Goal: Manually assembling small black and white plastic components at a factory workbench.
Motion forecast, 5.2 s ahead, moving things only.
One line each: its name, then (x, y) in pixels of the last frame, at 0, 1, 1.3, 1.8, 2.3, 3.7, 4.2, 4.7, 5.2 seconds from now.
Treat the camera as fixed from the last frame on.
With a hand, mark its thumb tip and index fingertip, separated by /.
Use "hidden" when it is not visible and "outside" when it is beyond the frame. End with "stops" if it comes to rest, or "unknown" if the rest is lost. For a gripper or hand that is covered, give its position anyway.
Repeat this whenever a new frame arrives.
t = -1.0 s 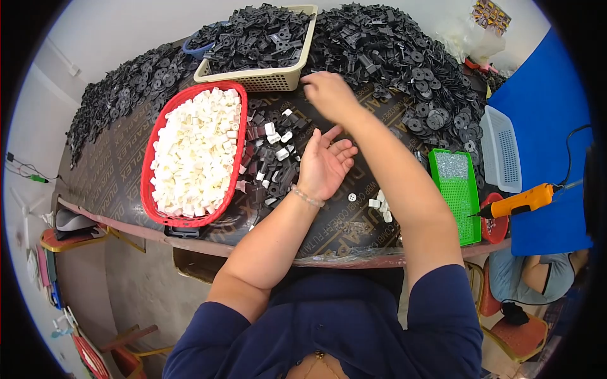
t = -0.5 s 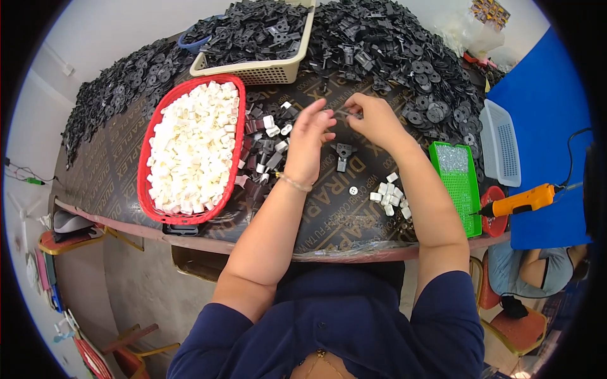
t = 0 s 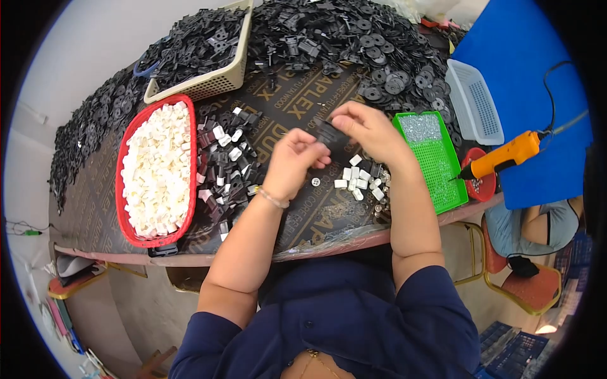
black plastic bracket: (330, 138) (312, 134) (311, 135) (317, 130) (318, 129) (289, 124) (267, 115) (234, 154) (234, 154)
white plastic cap: hidden hidden hidden hidden hidden (310, 136) (262, 135) (236, 171) (236, 171)
left hand: (324, 147)/(318, 144) (304, 137)/(307, 120) (304, 134)/(307, 120) (310, 137)/(315, 123) (313, 142)/(313, 135) (300, 133)/(284, 114) (265, 122)/(289, 111) (252, 123)/(274, 117) (274, 124)/(288, 114)
right hand: (336, 132)/(337, 120) (321, 138)/(319, 118) (320, 137)/(317, 117) (320, 134)/(320, 113) (326, 125)/(323, 117) (312, 142)/(309, 126) (258, 149)/(261, 105) (270, 87)/(269, 69) (350, 174)/(345, 155)

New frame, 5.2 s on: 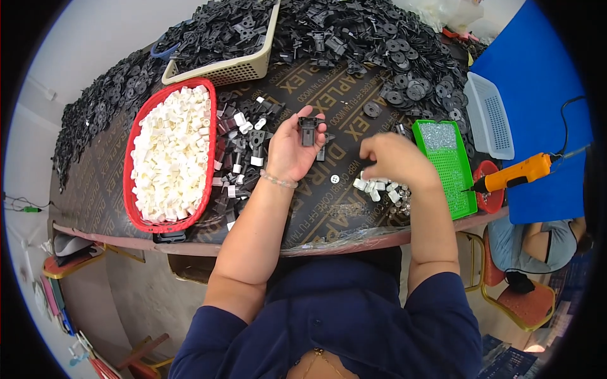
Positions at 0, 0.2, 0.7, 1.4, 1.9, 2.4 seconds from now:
black plastic bracket: (308, 130) (310, 127) (301, 118) (329, 125) (336, 133) (348, 134)
white plastic cap: hidden (359, 174) (361, 156) stops
white plastic cap: hidden (367, 168) (369, 154) stops
left hand: (299, 117)/(312, 109) (303, 118)/(306, 105) (296, 112)/(298, 104) (321, 123)/(324, 108) (328, 129)/(331, 119) (340, 142)/(342, 127)
right hand: (369, 175)/(366, 156) (365, 182)/(362, 164) (393, 138)/(394, 120) (342, 148)/(346, 134) (338, 156)/(344, 121) (354, 135)/(355, 120)

